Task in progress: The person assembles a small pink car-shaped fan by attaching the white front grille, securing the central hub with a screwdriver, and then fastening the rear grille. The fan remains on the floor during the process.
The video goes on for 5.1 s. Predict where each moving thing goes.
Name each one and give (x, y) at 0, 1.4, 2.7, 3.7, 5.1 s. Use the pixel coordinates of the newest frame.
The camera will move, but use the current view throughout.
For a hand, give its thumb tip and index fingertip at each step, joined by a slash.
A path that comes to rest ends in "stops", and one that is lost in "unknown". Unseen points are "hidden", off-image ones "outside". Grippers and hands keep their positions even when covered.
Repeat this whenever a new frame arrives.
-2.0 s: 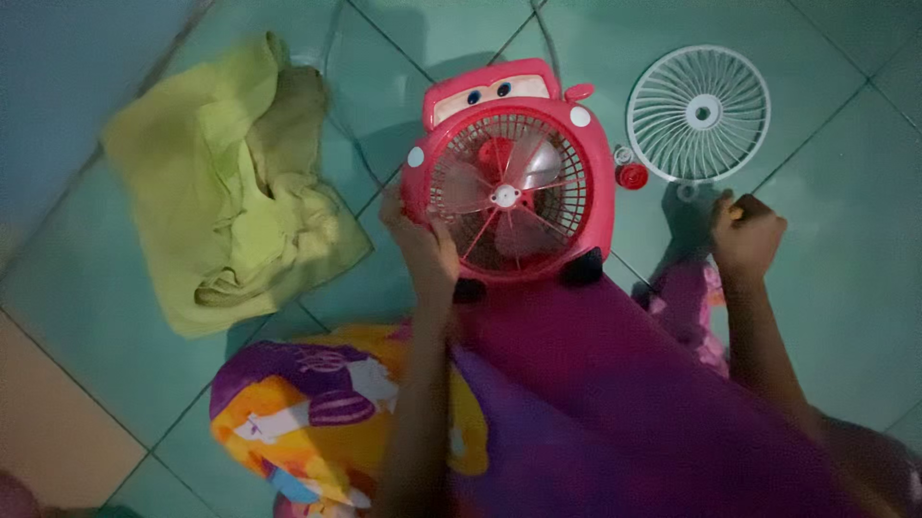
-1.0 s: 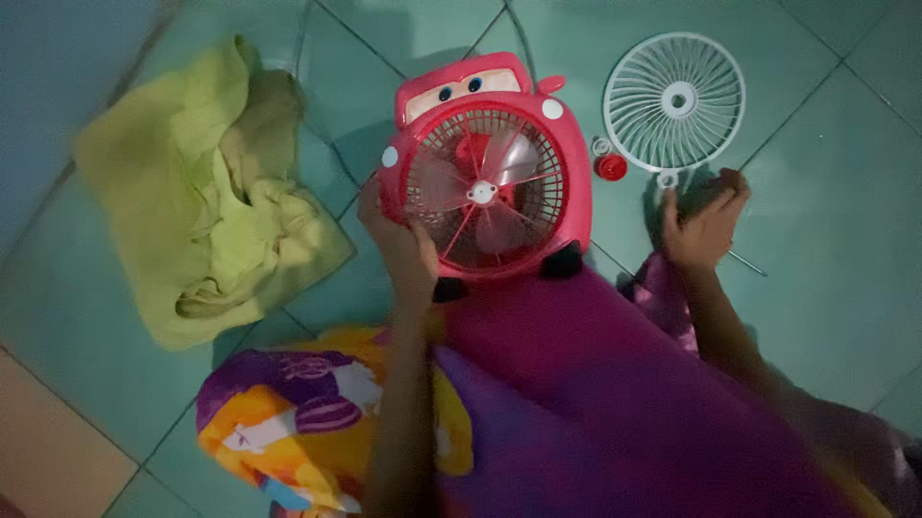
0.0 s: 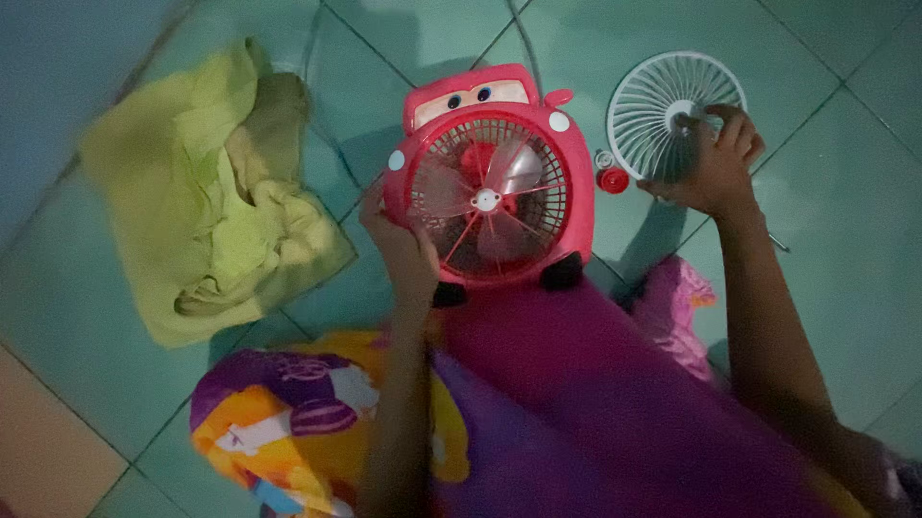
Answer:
white round fan grille: (676, 118) (480, 190) (479, 196) (485, 200) (491, 195)
white plastic ring washer: (673, 197) (673, 197) (673, 197) (673, 197) (525, 180)
left hand: (417, 214)/(382, 184) (442, 213)/(447, 209) (436, 208)/(412, 197) (472, 227)/(442, 263) (508, 228)/(465, 187)
right hand: (645, 198)/(683, 123) (480, 256)/(502, 207) (601, 187)/(623, 216) (738, 168)/(733, 198) (535, 204)/(530, 162)

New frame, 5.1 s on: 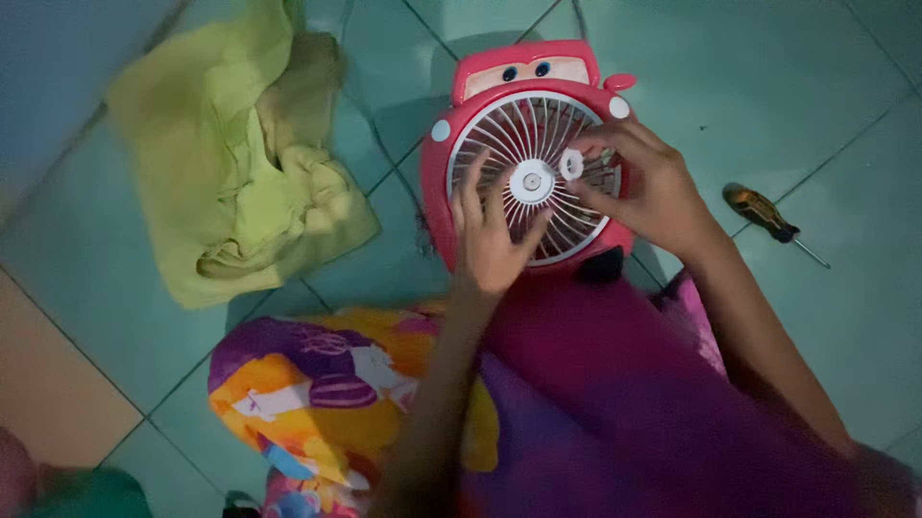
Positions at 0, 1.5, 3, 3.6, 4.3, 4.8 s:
white plastic ring washer: (572, 164) (558, 153) (554, 220) (530, 182) stops
left hand: (547, 213)/(506, 169) (477, 202)/(476, 210) (531, 208)/(499, 157) (509, 199)/(504, 156) (523, 199)/(499, 155) (526, 202)/(496, 153)
right hand: (579, 189)/(580, 145) (554, 181)/(564, 139) (556, 241)/(566, 205) (535, 204)/(535, 167) (526, 212)/(541, 175) (537, 207)/(539, 177)

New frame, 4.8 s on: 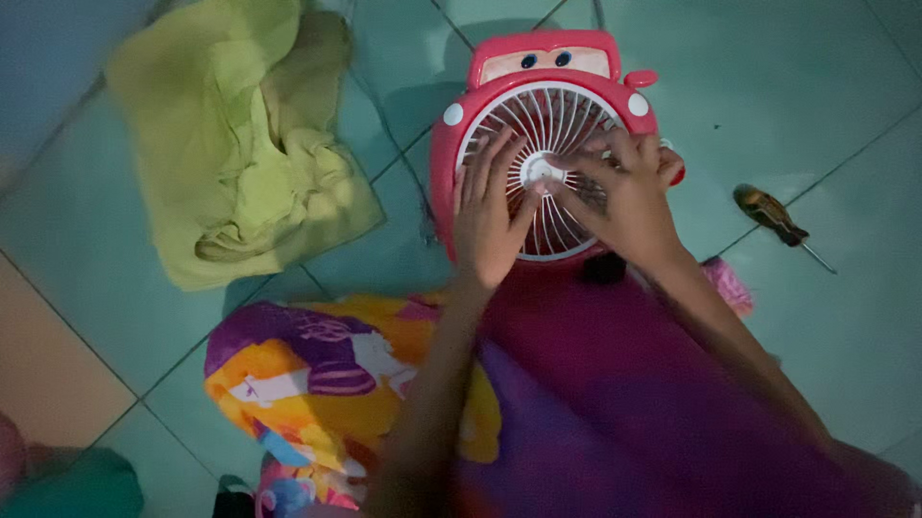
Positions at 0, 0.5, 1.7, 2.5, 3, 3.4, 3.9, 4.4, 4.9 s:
small white hub piece: (666, 144) (666, 144) hidden hidden (682, 115) (576, 165) (555, 177) stops
left hand: (543, 190)/(516, 138) (519, 181)/(518, 139) (545, 198)/(549, 169) (552, 203)/(548, 174) (553, 195)/(544, 179) (555, 201)/(544, 189) (555, 200)/(523, 168) (552, 192)/(541, 157) (550, 189)/(544, 166)
right hand: (554, 196)/(558, 165) (553, 191)/(561, 168) (618, 204)/(622, 170) (669, 162)/(695, 138) (691, 128)/(698, 120) (580, 178)/(586, 149) (556, 193)/(555, 166) (566, 199)/(570, 164) (672, 198)/(720, 156)

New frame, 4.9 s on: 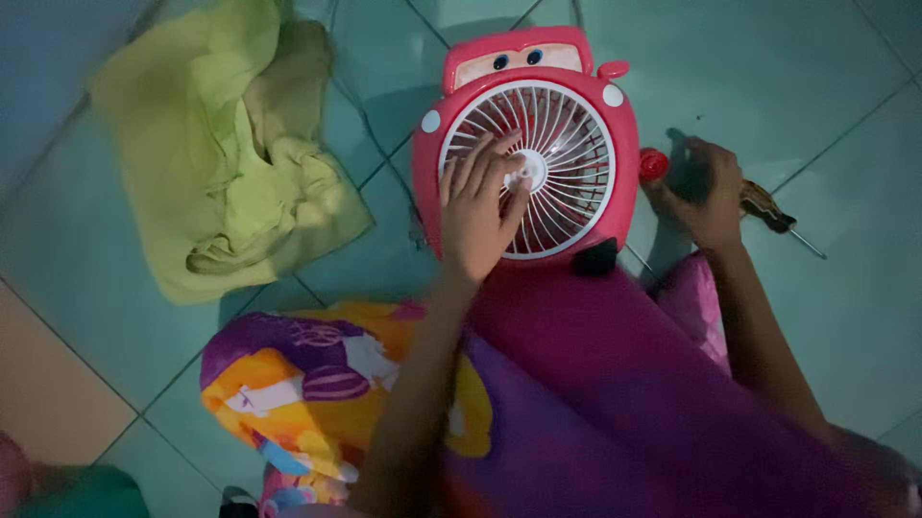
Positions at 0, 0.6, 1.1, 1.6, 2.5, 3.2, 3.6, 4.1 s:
red round cap: (651, 164) (679, 164) (684, 164) (715, 165) hidden hidden (702, 169) (702, 169)
tiny metal screw: hidden hidden hidden hidden hidden (651, 156) (626, 151) (694, 114)
left hand: (525, 183)/(517, 161) (524, 183)/(517, 163) (524, 184)/(516, 164) (525, 180)/(515, 166) (532, 190)/(516, 163) (557, 213)/(546, 186) (641, 273)/(633, 256) (640, 273)/(646, 231)
right hand: (652, 187)/(695, 143) (670, 190)/(683, 153) (685, 181)/(692, 151) (702, 163)/(710, 152) (676, 131)/(682, 130) (662, 156)/(672, 136) (635, 145)/(620, 144) (700, 122)/(693, 122)

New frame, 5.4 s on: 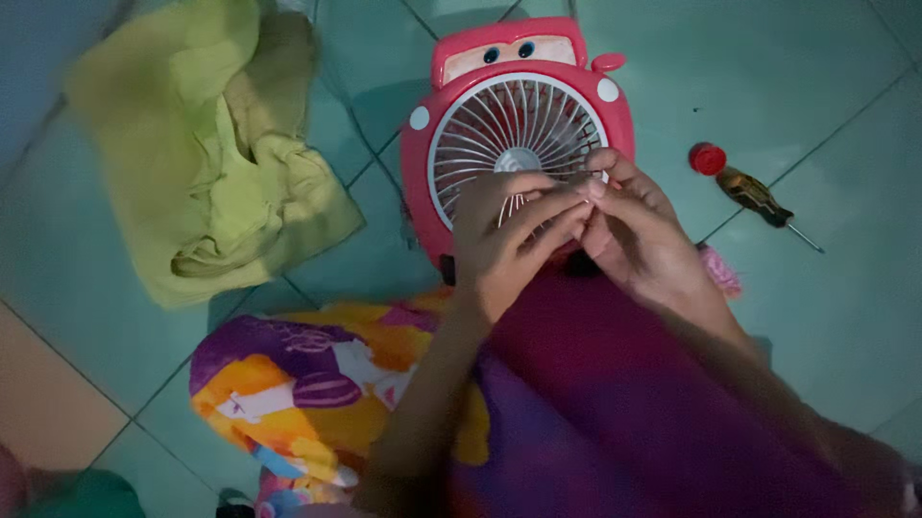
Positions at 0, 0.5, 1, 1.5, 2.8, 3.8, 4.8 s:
black and yellow screwdriver: (765, 206) (765, 206) (757, 189) (798, 164) (704, 183) (692, 189) (684, 171)
tiny metal screw: (598, 181) (553, 174) (517, 167) (521, 178) (537, 196) (536, 189) (545, 158)
left hand: (582, 216)/(576, 190) (536, 187)/(528, 173) (505, 185)/(500, 178) (511, 193)/(518, 183) (520, 210)/(516, 183) (523, 198)/(516, 182) (530, 210)/(490, 131)
right hand: (600, 181)/(586, 160) (743, 145)/(761, 136) (762, 214)/(778, 206) (751, 189)/(770, 166) (672, 197)/(695, 169) (662, 205)/(688, 180) (679, 180)/(693, 160)

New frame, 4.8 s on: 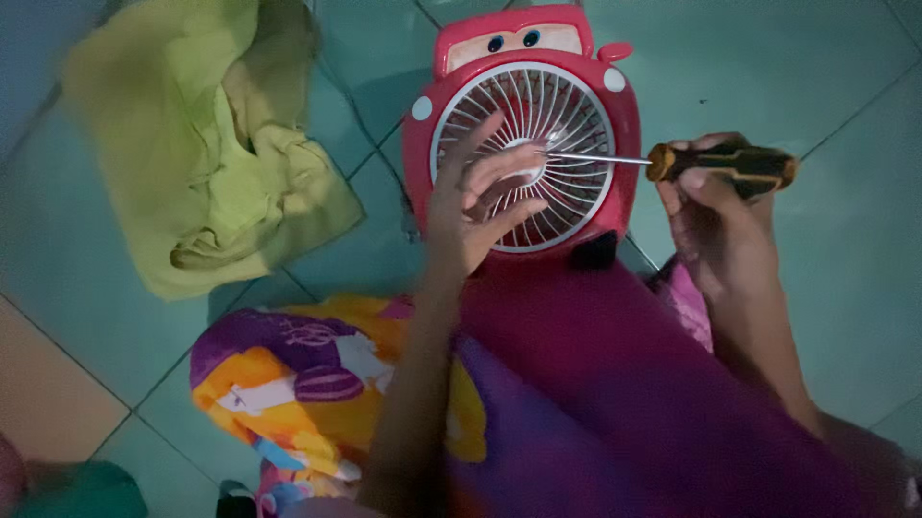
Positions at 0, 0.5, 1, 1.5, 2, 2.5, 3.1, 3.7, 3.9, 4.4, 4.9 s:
black and yellow screwdriver: (697, 164) (705, 142) (702, 146) (694, 151) (696, 146) (672, 102) (612, 95) (513, 87) (532, 92) (542, 92) (549, 84)
tiny metal screw: (549, 154) (552, 167) (555, 179) (551, 187) (542, 171) (534, 156) (532, 158) stops
left hand: (533, 207)/(493, 126) (532, 190)/(505, 138) (547, 197)/(541, 168) (546, 199)/(534, 185) (536, 198)/(517, 154) (536, 178)/(521, 154) stops
right hand: (685, 178)/(699, 157) (701, 135)/(707, 120) (702, 139)/(699, 129) (691, 147)/(691, 137) (691, 142)/(695, 131) (647, 113)/(671, 97) (570, 124)/(603, 97) (487, 132)/(485, 67) (502, 135)/(506, 74) (504, 130)/(517, 75) (509, 121)/(533, 78)

